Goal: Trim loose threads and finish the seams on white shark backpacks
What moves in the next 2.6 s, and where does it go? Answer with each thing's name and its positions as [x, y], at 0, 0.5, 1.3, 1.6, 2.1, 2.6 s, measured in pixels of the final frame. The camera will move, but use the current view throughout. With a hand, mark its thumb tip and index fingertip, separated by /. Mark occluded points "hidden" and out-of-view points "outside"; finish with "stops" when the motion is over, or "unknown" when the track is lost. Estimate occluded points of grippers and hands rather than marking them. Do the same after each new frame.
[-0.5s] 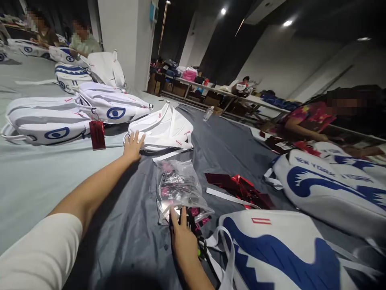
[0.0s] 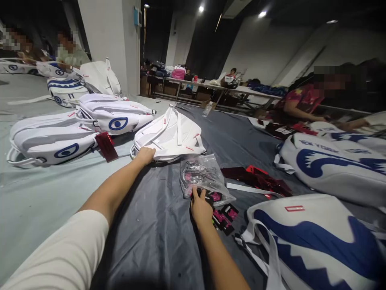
white shark backpack: [169, 135] [116, 277] [108, 268] [112, 266] outside outside
green and black pen-shaped tool: hidden hidden [158, 270] outside outside hidden
left hand: [155, 159]/[152, 154] outside outside outside outside outside
right hand: [194, 199]/[194, 187] [199, 208]/[199, 196] [151, 253]/[149, 235] outside outside unknown

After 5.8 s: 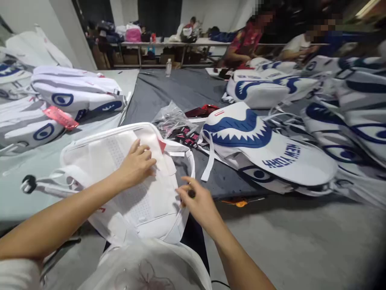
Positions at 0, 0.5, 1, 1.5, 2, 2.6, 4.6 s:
white shark backpack: [124, 185] [119, 179] [121, 175] [120, 173] [121, 174] [120, 173] [110, 210]
green and black pen-shaped tool: [191, 192] [175, 183] [183, 165] [174, 164] [172, 162] [173, 163] [168, 208]
left hand: [153, 168]/[152, 165] [155, 170]/[154, 172] stops
right hand: [178, 188]/[180, 179] [165, 175]/[165, 170] [167, 166]/[169, 168] [160, 166]/[162, 169] [159, 165]/[160, 169] [159, 165]/[161, 169] [154, 199]/[153, 186]

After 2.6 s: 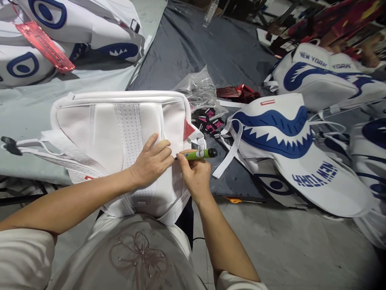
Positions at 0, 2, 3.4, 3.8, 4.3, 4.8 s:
white shark backpack: [125, 151] [119, 233] [134, 186] [136, 185] [137, 184] [130, 185]
green and black pen-shaped tool: [198, 155] [197, 229] [152, 148] [152, 148] [152, 147] [174, 155]
right hand: [179, 153]/[178, 157] [180, 214]/[187, 201] [148, 146]/[152, 130] [147, 149]/[150, 130] [148, 147]/[151, 130] [154, 147]/[157, 138]

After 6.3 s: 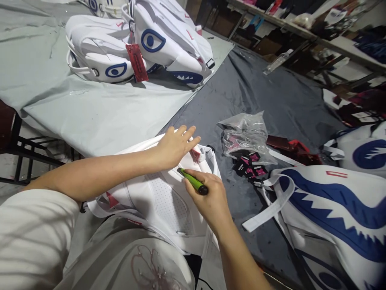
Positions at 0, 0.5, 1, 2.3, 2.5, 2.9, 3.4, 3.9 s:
white shark backpack: [166, 197] [165, 196] [164, 203] [161, 212] [159, 207] [159, 204] [161, 197] [159, 196]
green and black pen-shaped tool: [194, 182] [194, 182] [193, 188] [162, 186] [158, 177] [160, 174] [157, 170] [155, 169]
left hand: [181, 156]/[199, 138] [181, 155]/[199, 138] [169, 164]/[200, 138] [137, 159]/[155, 121] [138, 156]/[158, 122] [141, 153]/[162, 123] [140, 153]/[155, 118] [144, 149]/[142, 116]
right hand: [185, 178]/[183, 171] [184, 178]/[182, 172] [184, 182]/[181, 180] [156, 183]/[154, 177] [152, 177]/[150, 168] [154, 172]/[153, 165] [151, 170]/[151, 164] [150, 170]/[147, 162]

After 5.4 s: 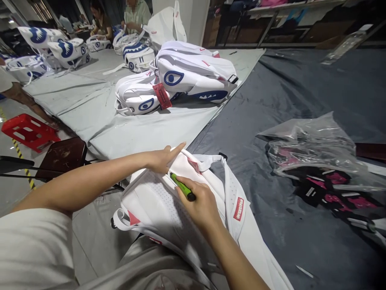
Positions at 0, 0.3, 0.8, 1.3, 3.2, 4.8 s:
white shark backpack: [187, 217] [186, 218] [184, 218] [186, 218] [219, 215] [187, 228]
green and black pen-shaped tool: [182, 187] [181, 186] [180, 186] [181, 187] [366, 209] hidden
left hand: [168, 171]/[184, 143] [168, 171]/[184, 143] [168, 170]/[184, 143] [168, 170]/[183, 143] [196, 164]/[204, 143] [169, 185]/[165, 164]
right hand: [176, 185]/[172, 177] [175, 185]/[172, 176] [174, 186]/[170, 177] [175, 186]/[169, 178] [361, 204]/[341, 189] [191, 188]/[187, 184]

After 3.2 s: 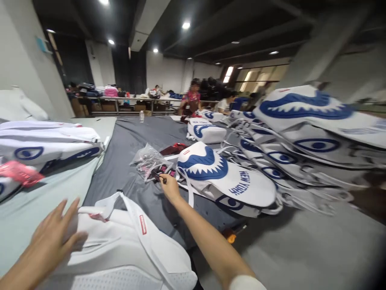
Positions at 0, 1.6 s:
white shark backpack: [118, 246] outside
left hand: [79, 222]/[79, 200] [54, 276]/[38, 255]
right hand: [161, 179]/[157, 176] [83, 250]/[80, 249]

